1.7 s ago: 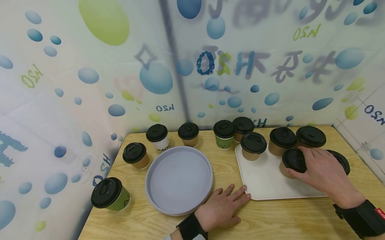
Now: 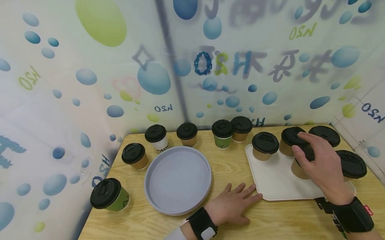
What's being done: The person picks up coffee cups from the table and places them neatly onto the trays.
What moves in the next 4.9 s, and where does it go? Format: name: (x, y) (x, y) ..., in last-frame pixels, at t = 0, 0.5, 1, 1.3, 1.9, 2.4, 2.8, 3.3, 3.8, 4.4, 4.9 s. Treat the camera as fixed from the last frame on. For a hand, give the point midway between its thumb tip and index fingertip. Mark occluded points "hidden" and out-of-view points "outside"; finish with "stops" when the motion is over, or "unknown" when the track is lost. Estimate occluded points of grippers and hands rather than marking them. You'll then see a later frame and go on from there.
large brown cup with black lid: (241, 129) (241, 129) (241, 129) (241, 129) (241, 129) (239, 130) (238, 130) (240, 123) (251, 106) (275, 132) (282, 164)
left hand: (254, 210) (249, 206) (243, 197) (238, 200) (238, 203) (237, 203) (236, 204) (236, 203) (250, 205) (254, 213) (253, 213)
right hand: (293, 141) (280, 140) (271, 141) (261, 132) (240, 119) (232, 122) (230, 124) (234, 118) (249, 101) (274, 126) (279, 161)

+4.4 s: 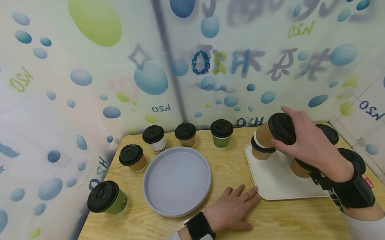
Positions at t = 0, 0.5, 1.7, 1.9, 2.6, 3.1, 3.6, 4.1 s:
large brown cup with black lid: (275, 131) (282, 164) (278, 173) stops
left hand: (254, 213) (253, 213) (254, 213) (254, 212) (204, 188) (200, 200) stops
right hand: (274, 125) (279, 161) (271, 170) (271, 170) (233, 155) (226, 136) (220, 134) (215, 135)

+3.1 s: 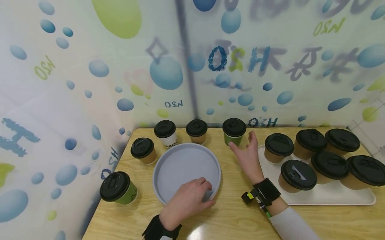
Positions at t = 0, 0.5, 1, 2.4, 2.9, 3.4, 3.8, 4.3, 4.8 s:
green cup with black lid: (234, 133) (234, 132) (232, 132) (203, 152) (203, 152) (197, 150) stops
right hand: (239, 136) (232, 133) (227, 134) (201, 155) (205, 154) (211, 132) (204, 130) (198, 131) (197, 130)

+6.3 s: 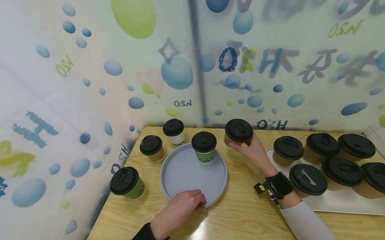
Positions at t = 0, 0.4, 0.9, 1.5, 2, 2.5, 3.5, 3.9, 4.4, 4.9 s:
small brown cup with black lid: (238, 134) (236, 138) (224, 145) (213, 156) stops
left hand: (202, 209) (212, 202) (216, 196) (216, 195) (217, 195) (217, 196) (167, 166) (135, 165) (130, 175) (127, 170)
right hand: (232, 134) (231, 139) (221, 147) (210, 157) (210, 159) (216, 159) (225, 176) stops

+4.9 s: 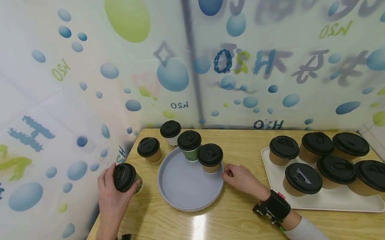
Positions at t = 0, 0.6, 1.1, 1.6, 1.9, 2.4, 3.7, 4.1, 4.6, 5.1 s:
green cup with black lid: (127, 179) (166, 171) (195, 178) (204, 183) (206, 183) (205, 183) (209, 176) stops
left hand: (124, 172) (165, 167) (195, 176) (205, 182) (206, 183) (199, 181) (144, 146) (143, 145) (145, 145) (141, 147)
right hand: (221, 176) (222, 176) (221, 176) (221, 176) (221, 176) (221, 176) (221, 172) (221, 172) (221, 171) (221, 165)

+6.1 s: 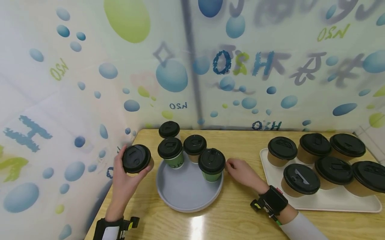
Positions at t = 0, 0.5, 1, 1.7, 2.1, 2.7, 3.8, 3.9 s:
small brown cup with black lid: (138, 160) (151, 167) (165, 174) (191, 179) (204, 182) stops
left hand: (134, 157) (148, 165) (163, 172) (189, 177) (202, 181) (202, 182) (146, 131) (148, 129)
right hand: (223, 168) (220, 183) (221, 178) (221, 173) stops

